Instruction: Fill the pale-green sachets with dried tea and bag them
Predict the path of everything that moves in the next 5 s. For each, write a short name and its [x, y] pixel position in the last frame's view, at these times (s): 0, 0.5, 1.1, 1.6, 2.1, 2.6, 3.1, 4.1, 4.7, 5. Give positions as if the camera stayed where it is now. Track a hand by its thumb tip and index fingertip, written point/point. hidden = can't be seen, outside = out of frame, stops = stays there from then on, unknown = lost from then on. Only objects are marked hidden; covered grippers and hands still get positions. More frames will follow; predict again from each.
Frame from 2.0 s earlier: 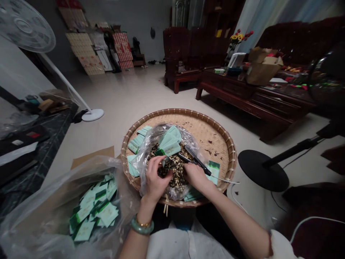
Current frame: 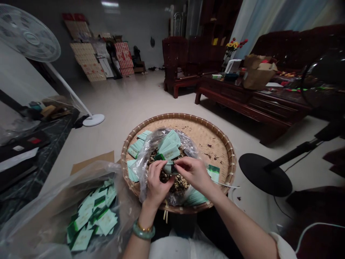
pale-green sachet: [169, 168] [168, 170] [170, 172] [173, 174] [175, 177] [163, 168] [170, 174] [173, 178] [175, 179] [176, 186]
black handheld heat sealer: hidden hidden hidden hidden hidden hidden hidden [188, 161] [192, 163] [186, 170]
left hand: [172, 173]/[167, 161] [170, 174]/[168, 171] [163, 170]/[166, 172] [175, 182]/[171, 177] [174, 186]/[172, 181] [166, 176]/[163, 172] [170, 177]/[171, 174] [180, 175]/[178, 176] [183, 181]/[180, 177] [186, 186]/[183, 183]
right hand: [176, 165]/[172, 166] [183, 156]/[181, 156] [176, 163]/[180, 172] [184, 161]/[181, 174] [176, 180]/[175, 181] [180, 167]/[179, 165] [176, 167]/[177, 169] [189, 162]/[187, 157] [196, 172]/[191, 163] [190, 177]/[185, 169]

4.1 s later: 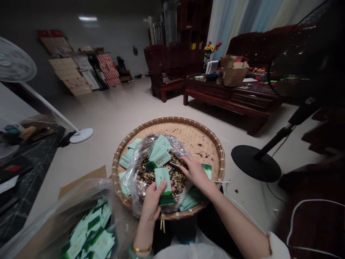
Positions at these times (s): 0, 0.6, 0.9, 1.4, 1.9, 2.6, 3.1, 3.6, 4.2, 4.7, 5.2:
pale-green sachet: [163, 185] [165, 186] [168, 193] [167, 191] [168, 195] [162, 194] [169, 207] [164, 216] [146, 220] hidden hidden
pale-green sachet: hidden hidden hidden hidden hidden hidden hidden hidden hidden [159, 152] [158, 162]
black handheld heat sealer: [177, 165] [180, 167] [174, 174] [172, 174] [173, 175] [178, 172] [178, 182] [185, 178] hidden hidden [200, 184]
left hand: [169, 181]/[169, 182] [173, 186]/[171, 182] [176, 191]/[175, 188] [168, 182]/[169, 175] [167, 172]/[168, 170] [163, 180]/[164, 189] [169, 191]/[169, 202] [165, 203]/[166, 203] [130, 203]/[134, 198] [139, 191]/[139, 182] [154, 169]/[155, 161]
right hand: [179, 166]/[177, 161] [185, 175]/[181, 167] [179, 181]/[175, 173] [179, 178]/[175, 175] [173, 179]/[169, 177] [180, 177]/[177, 175] [181, 184]/[177, 180] [180, 174]/[178, 169] [175, 172]/[171, 175] [165, 158]/[163, 156] [165, 159]/[162, 157]

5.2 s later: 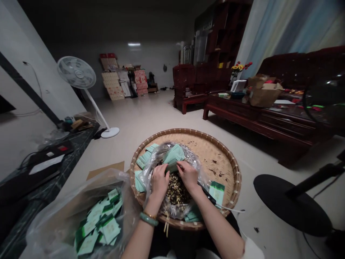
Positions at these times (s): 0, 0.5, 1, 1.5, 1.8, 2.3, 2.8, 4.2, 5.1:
pale-green sachet: [172, 166] [172, 169] [176, 179] [175, 178] [172, 175] [173, 175] [175, 174] [166, 176] [166, 175]
black handheld heat sealer: [208, 194] [208, 194] [208, 194] hidden hidden hidden hidden [189, 181] [191, 197]
left hand: [167, 171]/[169, 165] [167, 167]/[168, 167] [173, 172]/[173, 173] [172, 176]/[173, 175] [168, 175]/[168, 173] [168, 175]/[171, 172] [170, 175]/[173, 173] [169, 181]/[163, 170] [169, 180]/[162, 170]
right hand: [179, 165]/[175, 163] [179, 165]/[176, 165] [183, 171]/[177, 164] [181, 171]/[181, 174] [182, 175]/[181, 174] [182, 176]/[180, 175] [183, 177]/[181, 175] [193, 188]/[191, 172] [189, 181]/[178, 171]

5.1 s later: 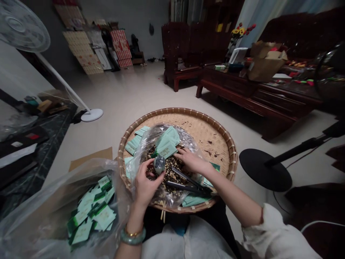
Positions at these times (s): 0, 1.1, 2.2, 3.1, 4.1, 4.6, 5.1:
pale-green sachet: [158, 165] [159, 162] [164, 159] [164, 159] [162, 160] [162, 160] [161, 163]
left hand: [162, 171]/[154, 159] [162, 167]/[156, 157] [165, 164]/[162, 153] [165, 163]/[161, 152] [166, 162]/[160, 152] stops
right hand: [185, 166]/[172, 157] [179, 161]/[179, 156] [183, 155]/[170, 150] [167, 149]/[159, 144] [163, 157]/[164, 156] [165, 155]/[166, 158] [170, 158]/[165, 155]

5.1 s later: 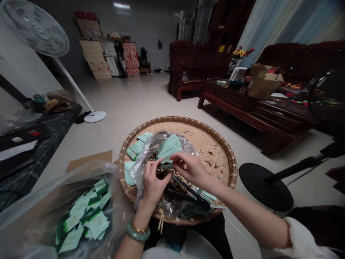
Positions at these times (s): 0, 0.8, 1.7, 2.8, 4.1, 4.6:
pale-green sachet: [164, 169] [166, 166] [163, 166] [167, 167] [169, 167] [170, 179]
left hand: [168, 170]/[162, 159] [168, 175]/[167, 167] [166, 174]/[165, 166] [166, 174]/[168, 168] [170, 175]/[171, 167] [166, 170]/[167, 169]
right hand: [174, 164]/[170, 161] [186, 165]/[182, 168] [188, 172]/[184, 172] [175, 160]/[169, 161] [169, 162]/[168, 159] [168, 160]/[171, 163]

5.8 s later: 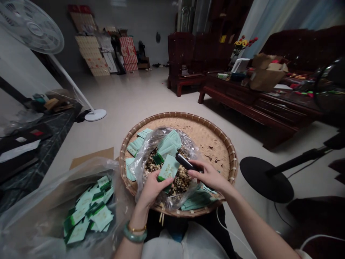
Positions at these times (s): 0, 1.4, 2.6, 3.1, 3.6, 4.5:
pale-green sachet: [168, 170] [169, 173] [162, 165] [172, 174] [96, 189] [87, 198]
black handheld heat sealer: [189, 165] [182, 160] [186, 167] [184, 171] [181, 176] [181, 176]
left hand: [174, 179]/[172, 176] [167, 181]/[168, 180] [156, 172]/[155, 168] [166, 178]/[165, 176] [120, 178]/[130, 162] [160, 163]/[161, 155]
right hand: [187, 172]/[184, 162] [182, 167]/[181, 163] [188, 176]/[187, 168] [177, 156]/[180, 164] [172, 153]/[173, 150] [175, 153]/[172, 149]

